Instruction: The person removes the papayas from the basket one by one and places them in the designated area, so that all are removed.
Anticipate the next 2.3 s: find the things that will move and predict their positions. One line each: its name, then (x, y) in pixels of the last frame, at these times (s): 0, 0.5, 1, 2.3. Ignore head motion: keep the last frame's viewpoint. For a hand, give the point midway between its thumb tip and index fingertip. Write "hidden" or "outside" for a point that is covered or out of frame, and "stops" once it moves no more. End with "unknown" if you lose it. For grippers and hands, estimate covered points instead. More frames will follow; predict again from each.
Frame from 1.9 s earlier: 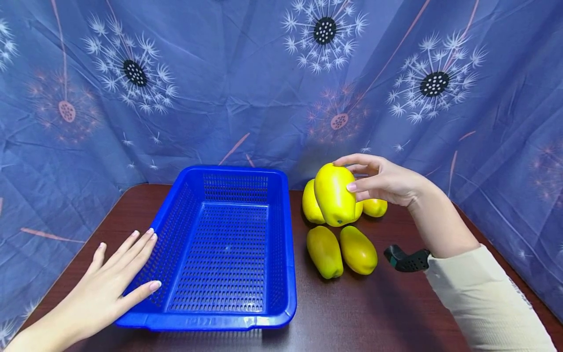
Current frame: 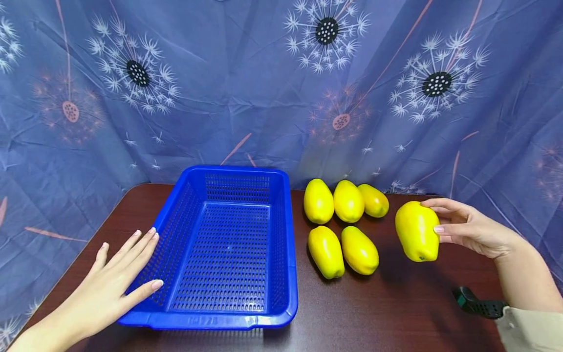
yellow papaya: (417, 232) (412, 251) (402, 255) (391, 243)
right hand: (436, 219) (430, 238) (417, 243) (402, 228)

